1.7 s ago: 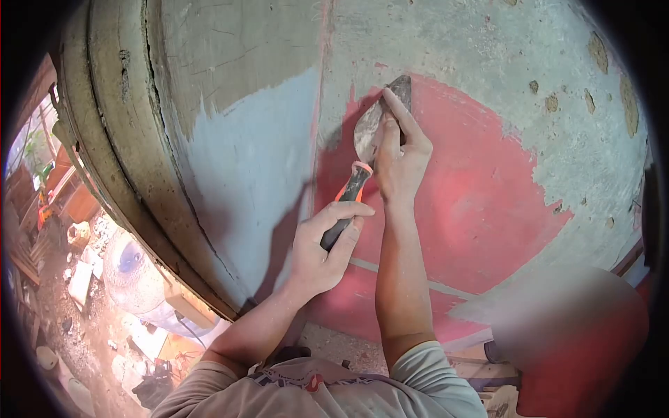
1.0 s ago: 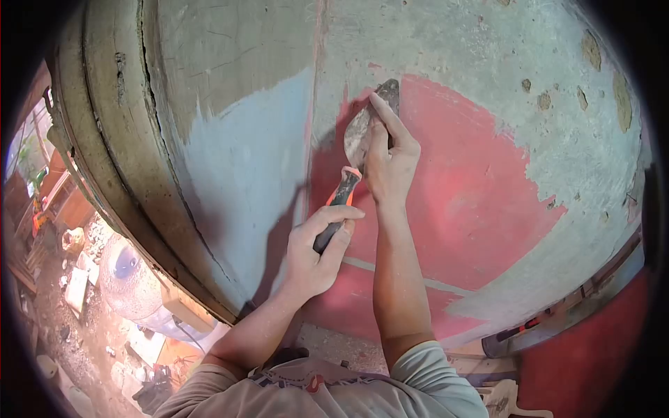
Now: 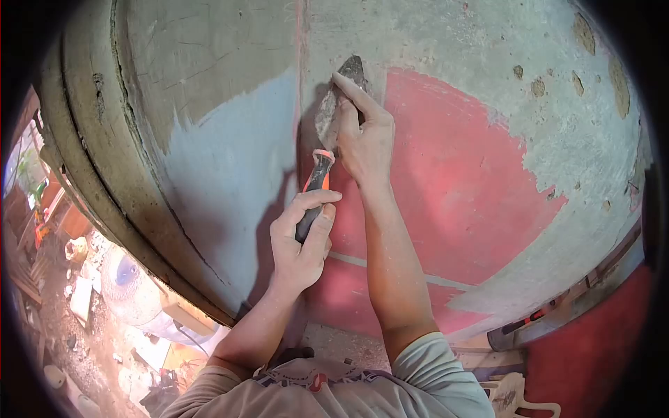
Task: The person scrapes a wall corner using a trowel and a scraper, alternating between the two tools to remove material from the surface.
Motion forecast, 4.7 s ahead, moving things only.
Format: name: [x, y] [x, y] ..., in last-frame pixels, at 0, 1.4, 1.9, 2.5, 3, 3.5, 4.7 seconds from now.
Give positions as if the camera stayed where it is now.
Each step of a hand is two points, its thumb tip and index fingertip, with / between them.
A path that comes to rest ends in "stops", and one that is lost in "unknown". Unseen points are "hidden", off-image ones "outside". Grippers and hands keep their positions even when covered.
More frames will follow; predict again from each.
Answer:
pointed trowel with orange and black handle: [327, 144] [313, 187] [311, 219] [313, 210] [310, 206] [309, 203] [305, 194]
left hand: [327, 213]/[335, 201] [304, 243]/[315, 226] [302, 268]/[310, 256] [306, 263]/[315, 249] [303, 258]/[311, 246] [303, 252]/[311, 239] [297, 247]/[305, 233]
right hand: [350, 101]/[344, 80] [331, 147]/[324, 129] [327, 190]/[320, 170] [329, 178]/[322, 159] [327, 174]/[318, 155] [327, 168]/[319, 146] [322, 162]/[317, 142]

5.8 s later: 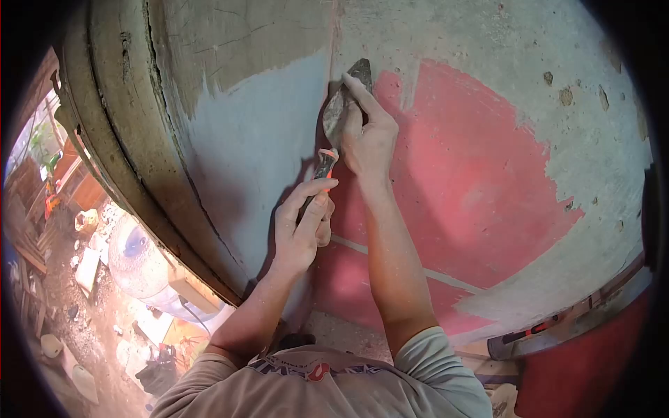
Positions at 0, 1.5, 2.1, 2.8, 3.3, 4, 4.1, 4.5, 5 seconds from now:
pointed trowel with orange and black handle: [333, 141] [343, 254] [368, 242] [344, 212] [339, 200] [338, 203] [338, 211] [339, 210] [336, 205]
left hand: [320, 197]/[331, 184] [316, 288]/[326, 271] [360, 294]/[367, 285] [329, 267]/[323, 237] [331, 255]/[327, 229] [328, 256]/[325, 231] [327, 263]/[324, 239] stops
right hand: [357, 102]/[352, 81] [357, 240]/[362, 225] [374, 211]/[365, 192] [362, 183]/[357, 161] [361, 171]/[353, 148] [358, 173]/[354, 149] [359, 186]/[353, 159] [361, 184]/[355, 155] [354, 182]/[348, 154]

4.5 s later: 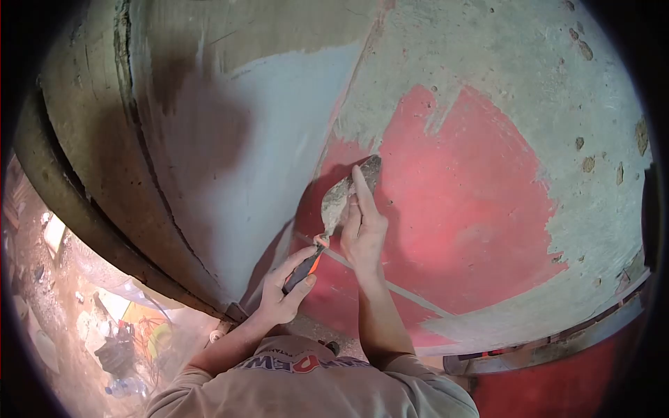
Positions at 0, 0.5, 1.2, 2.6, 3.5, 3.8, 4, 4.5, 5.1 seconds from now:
pointed trowel with orange and black handle: [329, 225] [326, 218] [323, 228] [386, 232] [367, 219] [368, 215] [368, 209] [373, 204] [374, 222]
left hand: [311, 279]/[309, 250] [310, 277]/[309, 251] [309, 282]/[306, 251] [404, 307]/[397, 247] [388, 290]/[387, 236] [394, 288]/[393, 234] [395, 281]/[389, 222] [404, 280]/[397, 220] [402, 296]/[399, 244]
right hand: [359, 200]/[359, 167] [351, 197]/[351, 165] [348, 205]/[343, 174] [377, 189]/[362, 187] [363, 165]/[350, 157] [367, 161]/[358, 156] [367, 154]/[356, 149] [374, 149]/[362, 143] [373, 170]/[364, 163]

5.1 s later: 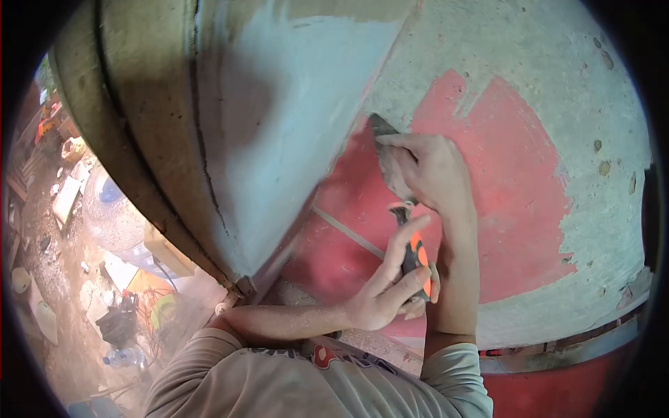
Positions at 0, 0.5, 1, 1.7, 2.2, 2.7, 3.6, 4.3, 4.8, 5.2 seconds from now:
pointed trowel with orange and black handle: [400, 196] [409, 208] [409, 210] [369, 184] [356, 202] [354, 206] [353, 207] [357, 204] [352, 204] [358, 196]
left hand: [425, 271]/[424, 220] [429, 288]/[434, 230] [416, 286]/[424, 233] [364, 253]/[370, 203] [331, 256]/[323, 213] [327, 247]/[331, 219] [330, 250]/[346, 237] [336, 247]/[352, 237] [326, 243]/[343, 235] [328, 243]/[344, 232]
right hand: [403, 146]/[393, 139] [411, 152]/[399, 147] [412, 162]/[403, 155] [387, 143]/[379, 133] [381, 179]/[383, 160] [380, 181]/[384, 152] [381, 178]/[375, 154] [385, 170]/[381, 147] [380, 171]/[376, 148] [392, 159]/[388, 138]

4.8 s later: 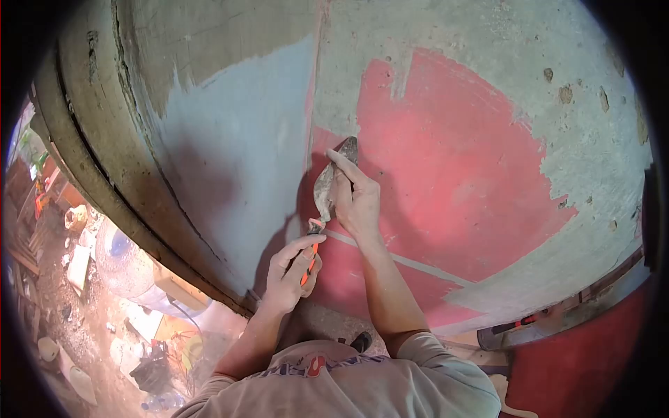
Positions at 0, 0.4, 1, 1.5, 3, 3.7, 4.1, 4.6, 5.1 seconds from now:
pointed trowel with orange and black handle: [323, 209] [325, 201] [320, 193] [321, 199] [321, 180] [320, 177] [318, 173] [316, 181] [318, 172]
left hand: [308, 250]/[323, 239] [308, 249]/[320, 236] [307, 246]/[316, 232] [311, 249]/[321, 237] [306, 236]/[320, 229] [304, 229]/[316, 221] [303, 225]/[315, 218] [302, 230]/[314, 224] [303, 226]/[316, 218]
right hand: [342, 172]/[334, 153] [347, 159]/[339, 141] [341, 154]/[332, 135] [342, 156]/[331, 137] [349, 141]/[340, 121] [347, 141]/[338, 122] [344, 137]/[335, 118] [344, 139]/[335, 119] [343, 132]/[337, 111]

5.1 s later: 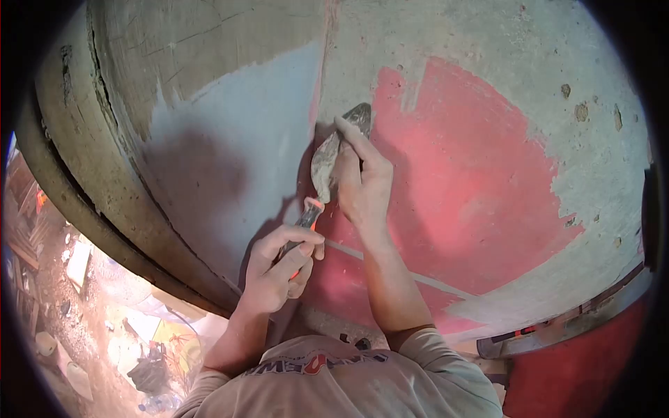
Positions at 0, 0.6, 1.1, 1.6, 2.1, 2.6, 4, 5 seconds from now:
pointed trowel with orange and black handle: [322, 188] [329, 163] [334, 161] [337, 154] [337, 158] [341, 161] [324, 200] [331, 201]
left hand: [305, 246]/[319, 238] [312, 224]/[324, 219] [317, 221]/[330, 215] [317, 216]/[332, 208] [320, 223]/[334, 216] [325, 227]/[339, 220] [307, 250]/[319, 244] [313, 252]/[325, 249]
right hand: [350, 145]/[344, 122] [360, 119]/[352, 96] [365, 117]/[354, 92] [370, 108]/[362, 83] [370, 112]/[362, 88] [376, 117]/[370, 94] [356, 160]/[351, 134] [364, 164]/[360, 139]

